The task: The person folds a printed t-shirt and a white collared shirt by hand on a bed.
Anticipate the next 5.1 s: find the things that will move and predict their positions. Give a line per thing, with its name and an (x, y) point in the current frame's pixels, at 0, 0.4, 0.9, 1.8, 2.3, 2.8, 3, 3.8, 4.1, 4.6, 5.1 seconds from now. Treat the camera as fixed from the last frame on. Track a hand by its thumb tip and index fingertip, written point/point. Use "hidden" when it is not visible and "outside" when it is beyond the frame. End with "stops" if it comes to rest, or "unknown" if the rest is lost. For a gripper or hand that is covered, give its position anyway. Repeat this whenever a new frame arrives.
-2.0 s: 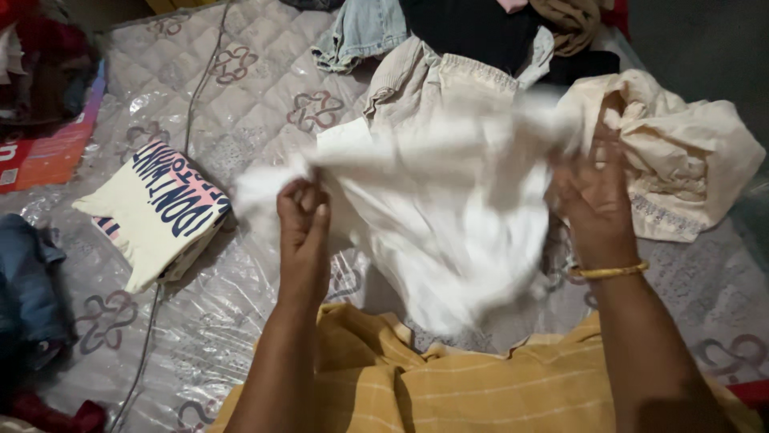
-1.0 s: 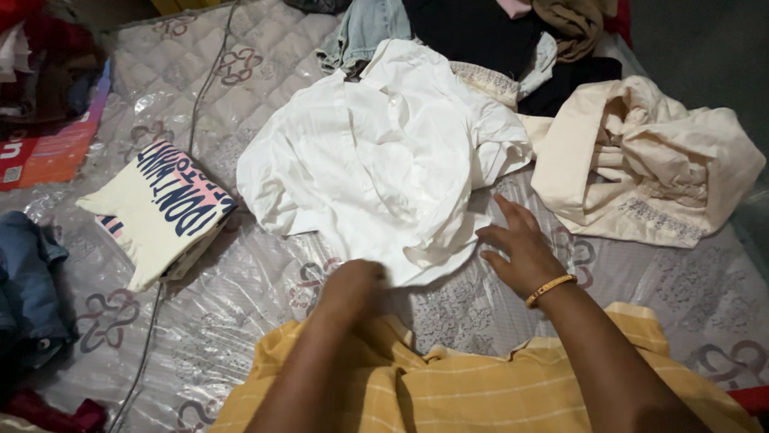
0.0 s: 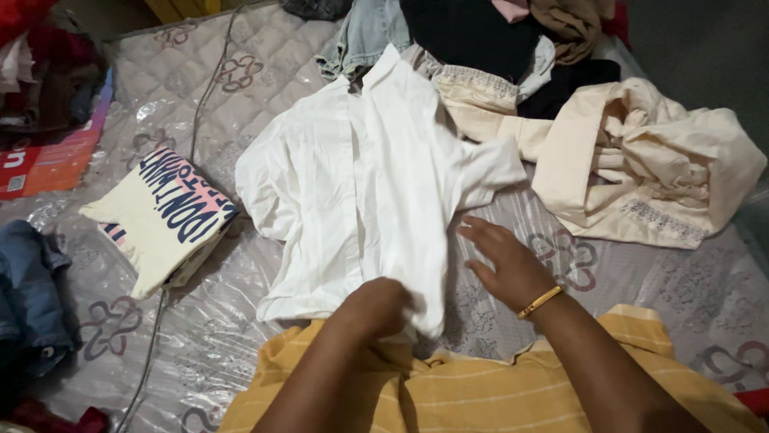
white collared shirt: (367, 192) (362, 215) (367, 239) (405, 246) (427, 260) (429, 252) (437, 253) (453, 276) (442, 299) (447, 319) (421, 232)
left hand: (397, 317)/(419, 304) (400, 363)/(413, 353) (443, 387)/(443, 372) (351, 290)/(299, 271) (345, 283)/(321, 275) (335, 245)/(318, 221) (328, 254)/(291, 249) (288, 263)/(289, 240) (289, 235)/(264, 206) (363, 275)/(353, 274) (330, 218)/(280, 164)
right hand: (468, 265)/(459, 229) (508, 233)/(535, 182) (486, 256)/(490, 207) (520, 236)/(539, 207) (535, 249)/(547, 224) (518, 208)/(525, 205) (548, 244)/(558, 251) (632, 247)/(620, 260) (554, 208)/(557, 207) (506, 309)/(483, 276) (534, 194)/(569, 144)

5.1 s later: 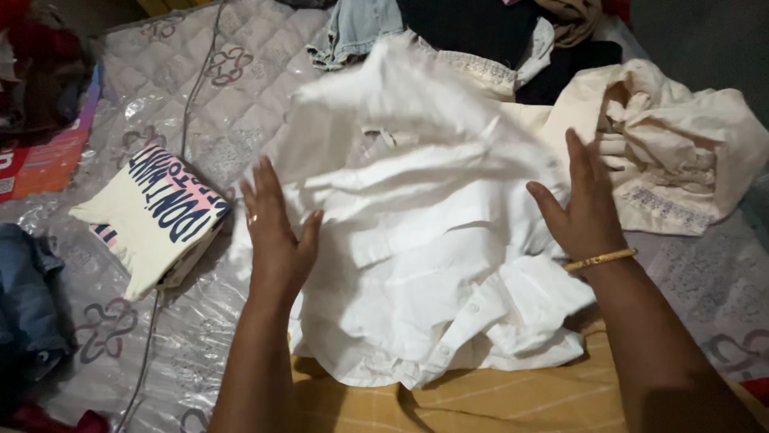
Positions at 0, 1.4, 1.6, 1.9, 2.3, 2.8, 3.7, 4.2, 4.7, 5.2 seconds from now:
white collared shirt: (415, 229) (412, 229) (416, 229) (416, 226) (428, 225) (435, 206) (428, 203) (421, 227) (423, 223) (442, 235)
left hand: (319, 216)/(263, 160) (305, 295)/(286, 323) (320, 284)/(323, 291) (331, 266)/(334, 254) (299, 266)/(264, 300) (267, 216)/(286, 227) (264, 224)/(263, 209) (278, 245)/(261, 234) (302, 274)/(288, 277) (273, 245)/(256, 257)
right hand: (532, 185)/(569, 131) (591, 253)/(589, 259) (545, 252)/(551, 260) (557, 215)/(560, 207) (602, 225)/(635, 200) (516, 264)/(517, 239) (508, 263)/(508, 255) (600, 199)/(581, 213) (571, 234)/(586, 236) (619, 213)/(651, 210)

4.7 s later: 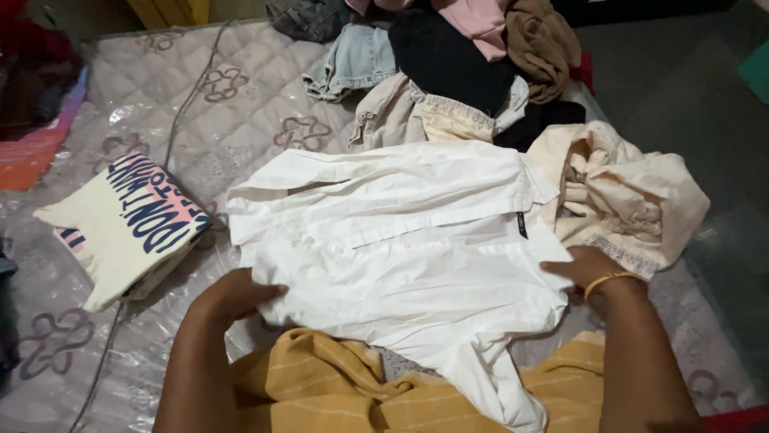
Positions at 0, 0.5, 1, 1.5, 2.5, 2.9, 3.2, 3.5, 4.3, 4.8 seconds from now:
white collared shirt: (408, 247) (426, 260) (447, 290) (430, 283) (403, 227) (404, 226) (414, 215) (411, 226) (403, 225) (398, 231)
left hand: (287, 289)/(271, 292) (260, 259)/(239, 270) (278, 320)/(270, 316) (308, 272)/(293, 257) (289, 293)/(266, 295) (280, 319)/(278, 278) (284, 269)/(274, 289) (297, 307)/(287, 314) (296, 301)/(286, 300) (287, 299)/(271, 310)
right hand: (542, 266)/(554, 269) (583, 250)/(609, 249) (582, 312)/(593, 299) (516, 239)/(530, 219) (552, 268)/(564, 264) (537, 270)/(536, 258) (560, 231)/(570, 212) (554, 246)/(584, 240) (553, 243)/(529, 246) (640, 398)/(632, 374)

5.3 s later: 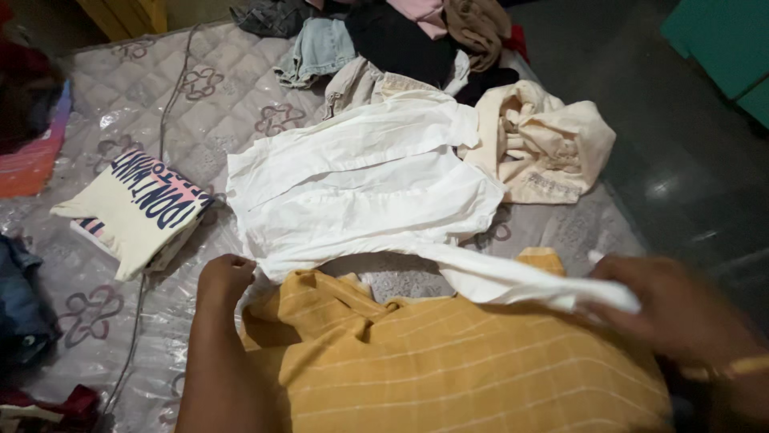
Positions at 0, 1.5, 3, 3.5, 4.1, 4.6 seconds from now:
left hand: (255, 263)/(248, 266) (444, 347)/(457, 351) (247, 239)/(258, 253) (242, 238)/(242, 244) (265, 218)/(235, 217) (255, 219)/(237, 214)
right hand: (594, 318)/(601, 305) (482, 276)/(481, 259) (488, 205)/(486, 211) (489, 202)/(492, 207) (485, 175)/(495, 188) (481, 167)/(498, 165)

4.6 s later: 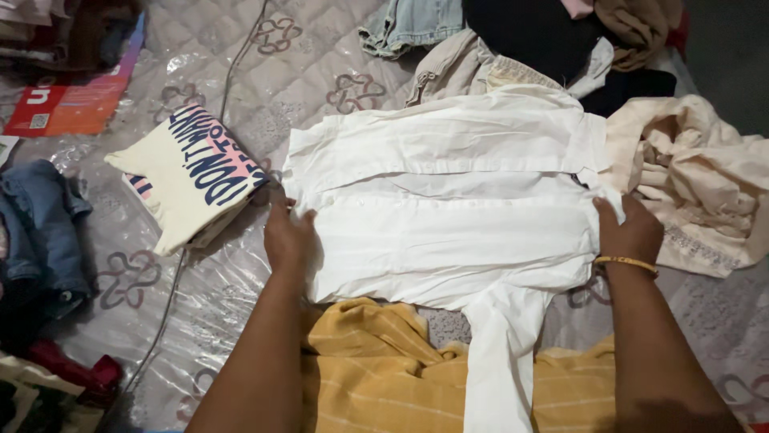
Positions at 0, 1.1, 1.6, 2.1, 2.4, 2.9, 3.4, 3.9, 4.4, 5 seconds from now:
white collared shirt: (451, 202) (452, 210) (450, 206) (451, 227) (452, 230) (458, 204) (449, 203) (454, 204) (461, 203) (444, 206)
left hand: (310, 215)/(291, 207) (331, 293)/(315, 299) (320, 282)/(313, 291) (439, 335)/(467, 357) (456, 359)/(466, 333) (307, 256)/(323, 249) (278, 255)/(292, 237) (261, 260)/(265, 229) (219, 225)/(214, 221) (240, 229)/(226, 216)
right hand: (597, 201)/(618, 201) outside/(518, 423) outside (584, 353)/(555, 337) (512, 300)/(496, 275) (539, 260)/(539, 260) (533, 259)/(534, 252) (534, 271)/(541, 262) (546, 255)/(548, 267) (535, 251)/(547, 250)

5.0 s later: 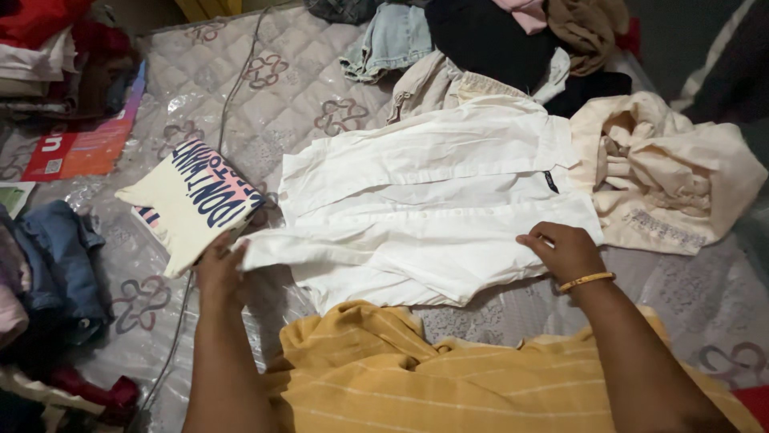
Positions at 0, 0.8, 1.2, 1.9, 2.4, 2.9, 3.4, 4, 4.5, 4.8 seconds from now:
left hand: (244, 243)/(231, 233) (240, 233)/(237, 230) (225, 211)/(225, 205) (375, 253)/(351, 218) (369, 269)/(387, 254) (376, 268)/(383, 234) (376, 257)/(366, 232) (309, 232)/(278, 225) (327, 260)/(289, 261) (304, 259)/(278, 251)
right hand: (520, 241)/(531, 240) (423, 324)/(408, 276) (424, 323)/(408, 282) (465, 263)/(464, 236) (482, 247)/(475, 228) (472, 250)/(470, 222) (472, 253)/(470, 224) (563, 198)/(581, 179) (576, 216)/(601, 217) (575, 223)/(592, 218)

